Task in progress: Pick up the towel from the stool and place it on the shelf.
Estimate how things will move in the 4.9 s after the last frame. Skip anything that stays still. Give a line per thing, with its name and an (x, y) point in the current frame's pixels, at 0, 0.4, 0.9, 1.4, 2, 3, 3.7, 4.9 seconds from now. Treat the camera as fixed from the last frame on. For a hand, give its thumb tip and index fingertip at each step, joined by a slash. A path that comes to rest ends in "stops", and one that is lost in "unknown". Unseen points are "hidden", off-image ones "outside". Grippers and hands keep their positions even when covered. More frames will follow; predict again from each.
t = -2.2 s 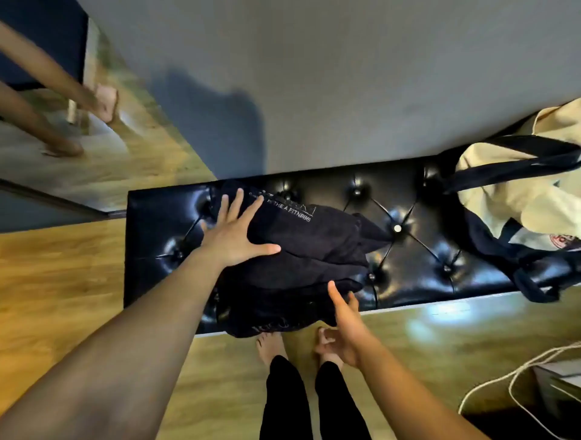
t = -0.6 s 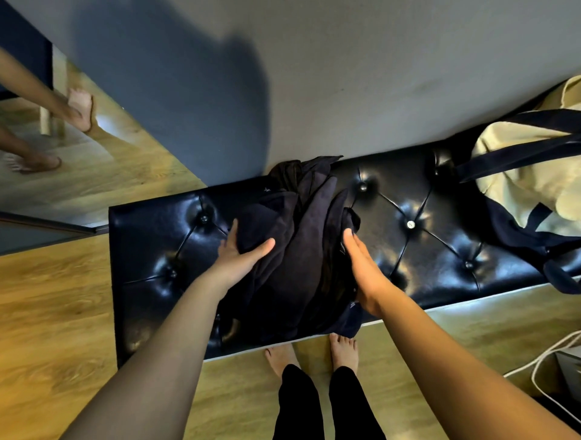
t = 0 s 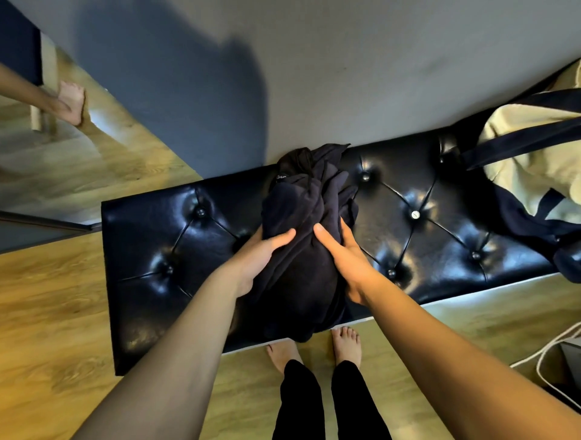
pile of dark navy towels: (305, 240) (320, 256) outside hidden hidden hidden hidden hidden
left hand: (298, 229)/(288, 221) (304, 238)/(291, 215) outside/(221, 393) outside unknown
right hand: (310, 229)/(331, 215) (326, 228)/(349, 201) (272, 425)/(301, 292) unknown

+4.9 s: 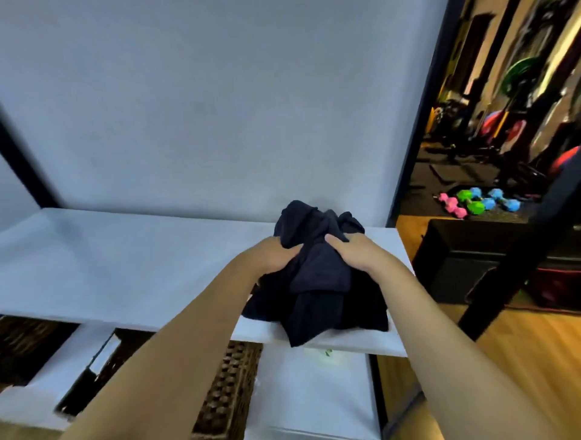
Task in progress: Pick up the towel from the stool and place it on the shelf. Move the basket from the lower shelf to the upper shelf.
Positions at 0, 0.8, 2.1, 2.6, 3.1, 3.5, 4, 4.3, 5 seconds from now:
pile of dark navy towels: (317, 275) (310, 229) (282, 251) stops
navy towel with logo: hidden hidden (280, 160) (262, 143) (267, 176) (279, 186) hidden hidden hidden
left hand: (308, 238)/(302, 247) (282, 147)/(281, 142) (260, 76)/(269, 89) (234, 67)/(239, 92) (266, 133)/(261, 138) (254, 146)/(254, 152) (259, 227)/(266, 224) (189, 266)/(197, 242) (73, 390)/(61, 377)
right hand: (327, 232)/(329, 246) (333, 110)/(332, 132) (314, 110)/(328, 135) (313, 57)/(306, 78) (287, 57)/(301, 96) (362, 98)/(342, 109) (311, 204)/(312, 211) (225, 279)/(232, 262) (223, 414)/(238, 402)

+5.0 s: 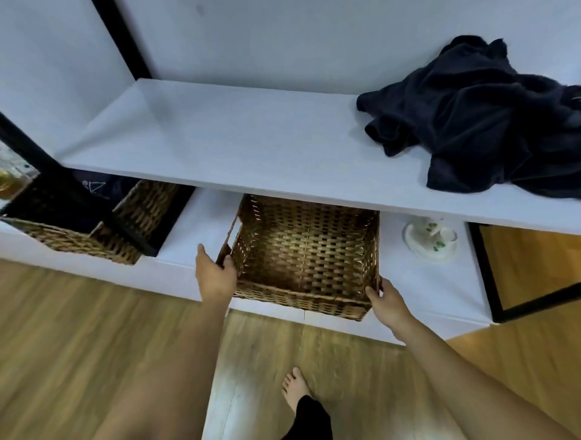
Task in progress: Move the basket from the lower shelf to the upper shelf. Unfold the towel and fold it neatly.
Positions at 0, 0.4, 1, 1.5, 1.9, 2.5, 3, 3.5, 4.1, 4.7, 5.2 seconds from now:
pile of dark navy towels: (481, 122) (481, 122) (481, 122) (481, 122) (481, 122) (481, 122) (481, 122) (481, 122) (481, 122) (495, 115) (531, 76)
empty wicker basket: (302, 256) (302, 256) (190, 290) (193, 196) (232, 148) (239, 115) (226, 116) (235, 114) (211, 114) stops
left hand: (229, 258)/(211, 248) (194, 305)/(200, 300) outside outside outside (8, 32)/(46, 33) (3, 21)/(36, 19) outside (181, 9)/outside (486, 114)/(461, 72) outside/(520, 1)
right hand: (368, 288)/(373, 280) (379, 321)/(367, 313) (278, 397)/(263, 372) (278, 322)/(270, 267) (277, 124)/(272, 101) (258, 47)/(267, 38) (215, 44)/(227, 23) (209, 39)/(227, 27) (242, 67)/(266, 55) (562, 111)/outside outside

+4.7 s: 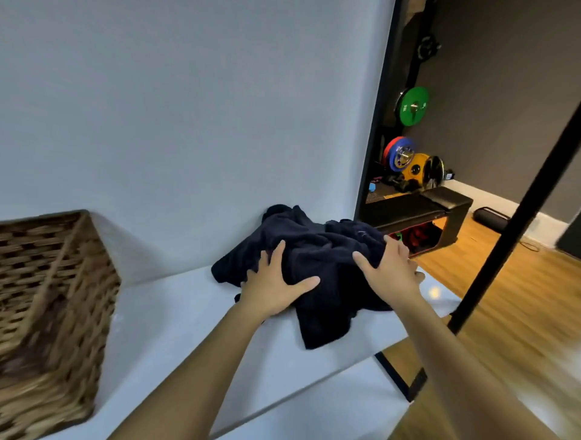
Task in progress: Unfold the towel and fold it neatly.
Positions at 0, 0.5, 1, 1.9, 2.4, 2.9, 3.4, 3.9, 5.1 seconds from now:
pile of dark navy towels: (322, 268) (321, 251) (321, 259) (348, 258) stops
navy towel with logo: hidden hidden hidden (295, 239) (216, 252) (195, 318) (192, 356) (217, 326) (212, 335)
left hand: (318, 279)/(284, 242) (297, 197)/(297, 202) (292, 241)/(265, 229) (269, 213)/(267, 231) (134, 163)/(139, 171) (178, 259)/(178, 265) (184, 338)/(168, 337) (195, 321)/(169, 317) (158, 324)/(158, 316)
right hand: (357, 254)/(383, 243) (357, 191)/(353, 193) (330, 224)/(331, 217) (320, 203)/(319, 210) (231, 191)/(245, 211) (251, 223)/(253, 226) (238, 300)/(239, 298) (245, 296)/(262, 279) (249, 276)/(262, 285)

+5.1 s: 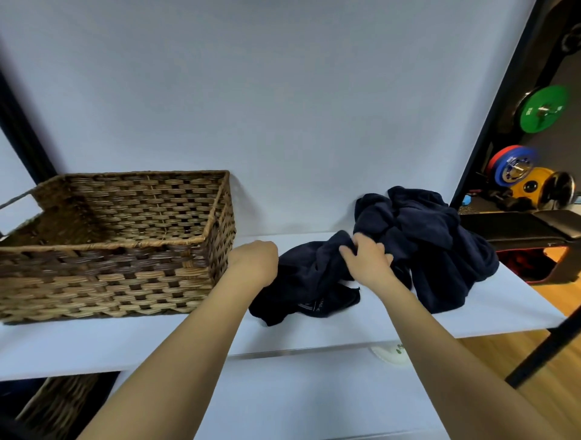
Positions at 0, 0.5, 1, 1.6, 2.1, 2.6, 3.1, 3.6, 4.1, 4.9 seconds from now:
navy towel with logo: (307, 279) (302, 273) (312, 233) (325, 277) (324, 284) (342, 256) (352, 252) (355, 260) (362, 270) (310, 238)
left hand: (270, 259)/(269, 255) (302, 209)/(298, 214) (247, 168)/(249, 160) (313, 270)/(301, 271) (307, 260)/(293, 257) (353, 193)/(352, 202) (355, 176)/(363, 183) (350, 180)/(364, 188) (373, 196)/(392, 194) (289, 88)/(294, 88)
right hand: (342, 241)/(352, 250) (320, 255)/(325, 248) (374, 216)/(383, 221) (391, 310)/(396, 301) (402, 279)/(413, 277) (372, 213)/(367, 205) (367, 182)/(361, 185) (359, 182)/(374, 187) (375, 201)/(359, 202) (339, 211)/(337, 214)

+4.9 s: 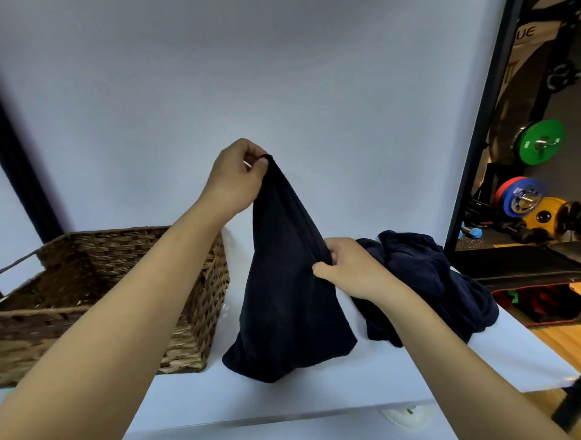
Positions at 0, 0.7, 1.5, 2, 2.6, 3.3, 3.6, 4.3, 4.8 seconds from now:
navy towel with logo: (286, 295) (271, 264) (266, 278) (273, 249) (280, 264) (317, 260) (310, 217) (324, 342) (331, 360)
left hand: (261, 157)/(266, 157) (177, 177)/(180, 175) (176, 189)/(181, 188) (169, 174)/(170, 172) (165, 181)/(173, 179) (212, 181)/(219, 183) (210, 160)/(210, 159) (214, 391)/(230, 391) (227, 408)/(236, 401)
right hand: (314, 267)/(315, 269) (352, 242)/(341, 237) (345, 249)/(340, 272) (363, 200)/(383, 208) (384, 179)/(388, 189) (426, 154)/(419, 162) (401, 146)/(395, 150) (428, 345)/(428, 339) (438, 360)/(441, 370)

